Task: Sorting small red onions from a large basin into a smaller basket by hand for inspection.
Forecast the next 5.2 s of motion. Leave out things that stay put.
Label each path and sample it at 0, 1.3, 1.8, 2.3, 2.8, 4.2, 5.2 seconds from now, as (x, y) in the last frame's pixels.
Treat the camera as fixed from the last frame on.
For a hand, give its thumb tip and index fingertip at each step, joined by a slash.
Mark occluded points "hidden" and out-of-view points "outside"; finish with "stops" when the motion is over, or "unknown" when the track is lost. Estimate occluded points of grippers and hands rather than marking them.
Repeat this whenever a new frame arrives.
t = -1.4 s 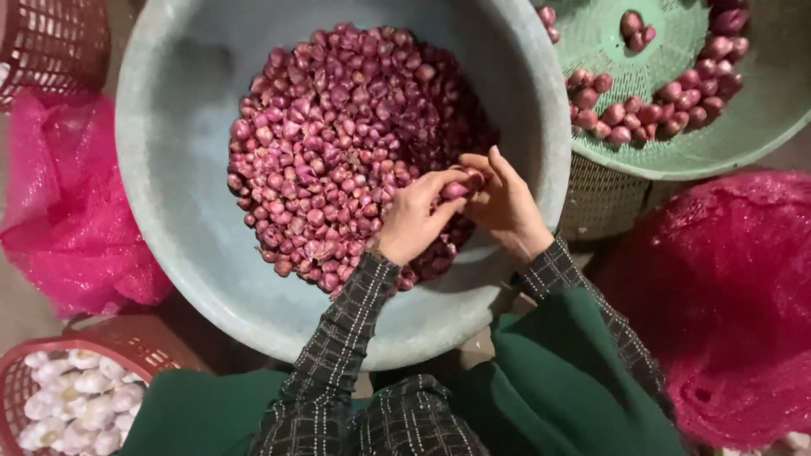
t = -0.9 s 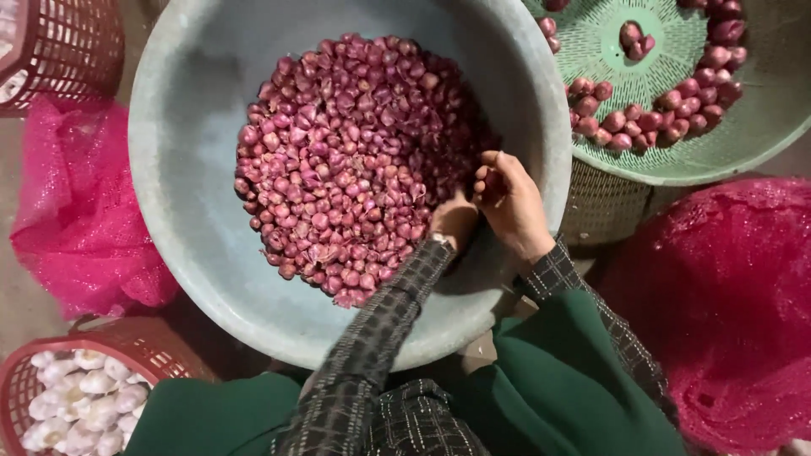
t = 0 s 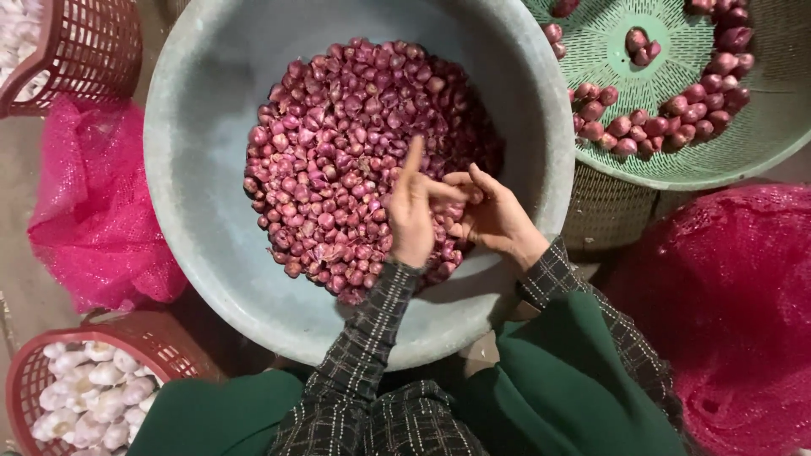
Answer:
left hand: (413, 176)/(419, 139) (383, 225)/(379, 212) (402, 235)/(395, 220) (422, 227)/(418, 204) (460, 185)/(467, 163) (223, 259)/(229, 249) (216, 273)/(220, 264)
right hand: (475, 163)/(453, 180) (478, 161)/(460, 177) (472, 166)/(456, 184) (458, 180)/(448, 189) (485, 154)/(463, 181) (377, 229)/(374, 214) (346, 186)/(347, 173)

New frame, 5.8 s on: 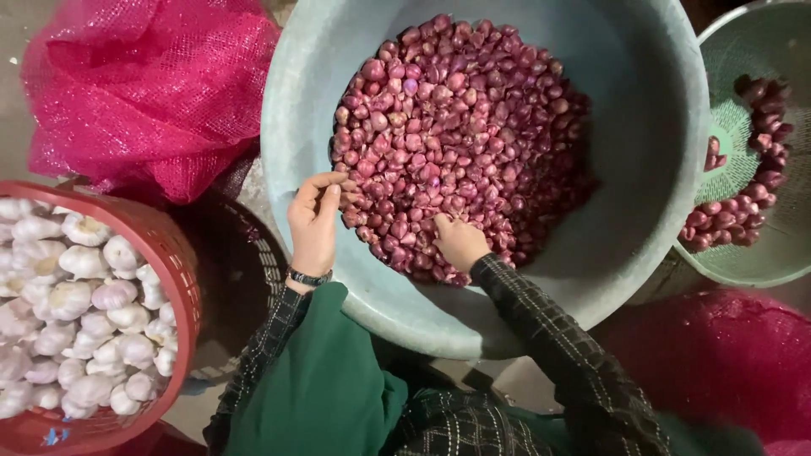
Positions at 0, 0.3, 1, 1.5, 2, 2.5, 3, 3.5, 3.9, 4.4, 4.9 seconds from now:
handful of small red onions: hidden hidden hidden (386, 212) (359, 226) (332, 229) (342, 233) (347, 224) (482, 223) hidden hidden
left hand: (335, 184)/(345, 178) (339, 188)/(348, 180) (350, 192)/(359, 184) (381, 192)/(389, 187) (370, 200)/(373, 204) (323, 197)/(341, 200) (340, 197)/(349, 194) (356, 207)/(365, 203) (382, 212)/(394, 209) (380, 205)/(388, 199) (352, 193)/(359, 188)
right hand: (437, 243)/(445, 229) (432, 207)/(428, 205) (380, 217)/(390, 207) (393, 223)/(398, 197) (411, 216)/(414, 166) (353, 160)/(354, 132) (401, 174)/(398, 166) (380, 188)/(381, 196) (484, 201)/(487, 193) (735, 221)/(703, 190) (430, 260)/(428, 251)

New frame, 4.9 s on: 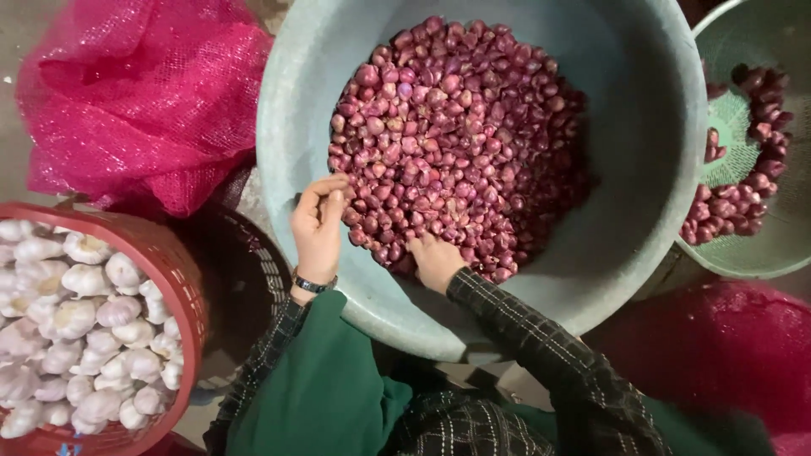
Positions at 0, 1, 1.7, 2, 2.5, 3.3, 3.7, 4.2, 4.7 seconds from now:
right hand: (419, 257)/(417, 249) (416, 218)/(413, 210) (381, 242)/(384, 225) (400, 250)/(403, 244) (386, 254)/(378, 237) (479, 253)/(487, 227) (382, 268)/(406, 240) (394, 183)/(398, 179) (422, 225)/(424, 216)

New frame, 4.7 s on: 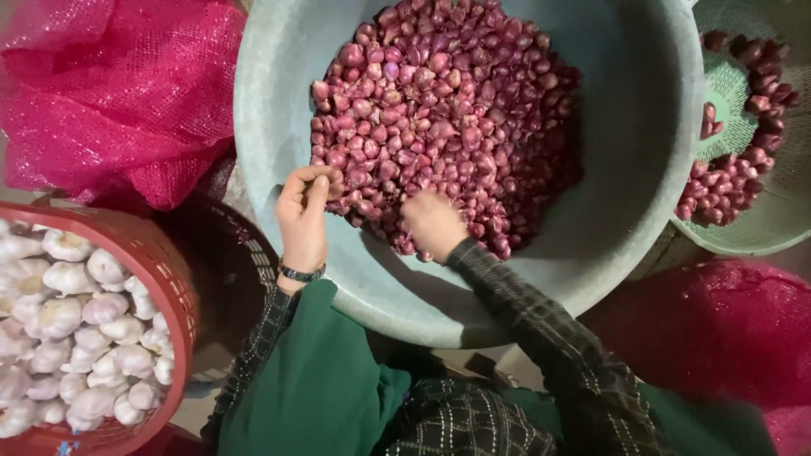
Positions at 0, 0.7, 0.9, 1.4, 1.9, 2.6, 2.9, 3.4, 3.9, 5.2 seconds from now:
handful of small red onions: hidden hidden hidden hidden (478, 208) (743, 198) hidden hidden hidden hidden
handful of small red onions: hidden hidden hidden hidden hidden hidden hidden hidden (496, 225) (526, 224)
left hand: (324, 176)/(331, 172) (332, 177)/(338, 171) (353, 192)/(355, 189) (352, 209)/(352, 207) (475, 217)/(476, 197) (461, 239)/(463, 231) (451, 238)/(451, 233) (464, 260)/(459, 254) (484, 217)/(487, 206) (450, 157)/(454, 140)
right hand: (416, 211)/(417, 203) (395, 251)/(397, 248) (373, 241)/(379, 232) (377, 193)/(389, 176) (483, 195)/(469, 201) (774, 189)/(743, 162) (748, 193)/(728, 155) (532, 198)/(518, 191) (516, 208)/(499, 201) (542, 194)/(523, 189)

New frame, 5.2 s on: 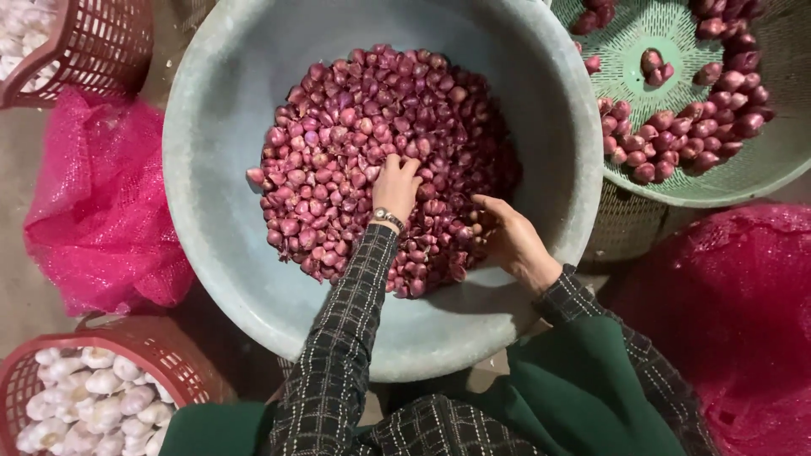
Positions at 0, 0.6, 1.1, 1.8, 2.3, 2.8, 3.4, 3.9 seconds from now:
handful of small red onions: (484, 232) (487, 225) (472, 229) (482, 244) (478, 240) (476, 247) (474, 254) (482, 250)
left hand: (421, 179)/(417, 163) (381, 193)/(378, 187) (451, 207)/(458, 189) (328, 169)/(299, 151) (399, 189)/(395, 169) (335, 167)/(327, 143) (347, 156)/(340, 137) (359, 188)/(357, 180)
right hand: (485, 198)/(475, 196) (489, 198)/(484, 194) (482, 199)/(470, 198) (483, 201)/(461, 205) (472, 209)/(459, 203) (469, 214)/(457, 213) (472, 215)/(454, 225) (476, 212)/(466, 233)

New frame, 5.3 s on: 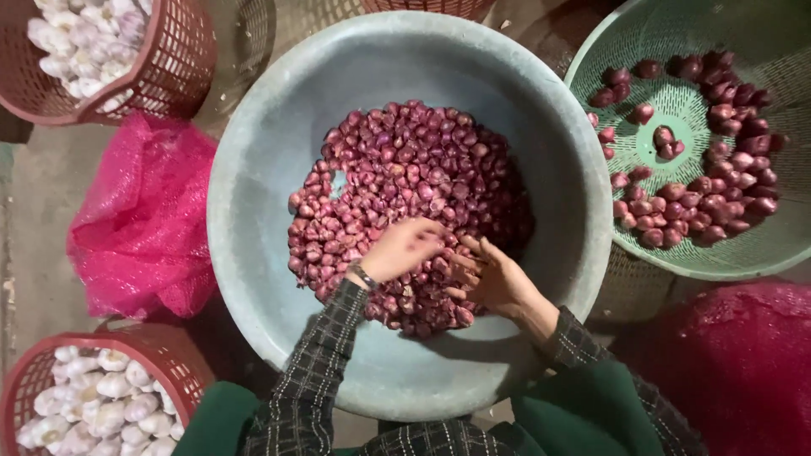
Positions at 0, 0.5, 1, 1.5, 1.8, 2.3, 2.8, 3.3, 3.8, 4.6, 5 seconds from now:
handful of small red onions: (427, 238) (489, 269) (494, 267) (494, 272) (486, 262) (486, 260) (491, 256) (488, 256) (487, 273) (490, 269) (483, 274)
left hand: (424, 232)/(431, 216) (420, 181)/(420, 168) (450, 143)/(458, 124) (450, 196)/(457, 201) (448, 211)/(466, 233) (471, 227)/(479, 232) (474, 237)/(477, 238) (431, 227)/(434, 234) (353, 223)/(328, 202) (328, 222)/(313, 212) (365, 235)/(362, 226)
right hand: (480, 237)/(461, 236) (489, 248)/(472, 241) (508, 232)/(485, 235) (485, 249)/(482, 240) (466, 255)/(470, 226) (462, 267)/(468, 244) (477, 260)/(476, 237) (464, 264)/(465, 244) (482, 238)/(470, 245) (486, 231)/(471, 252) (478, 236)/(463, 256)

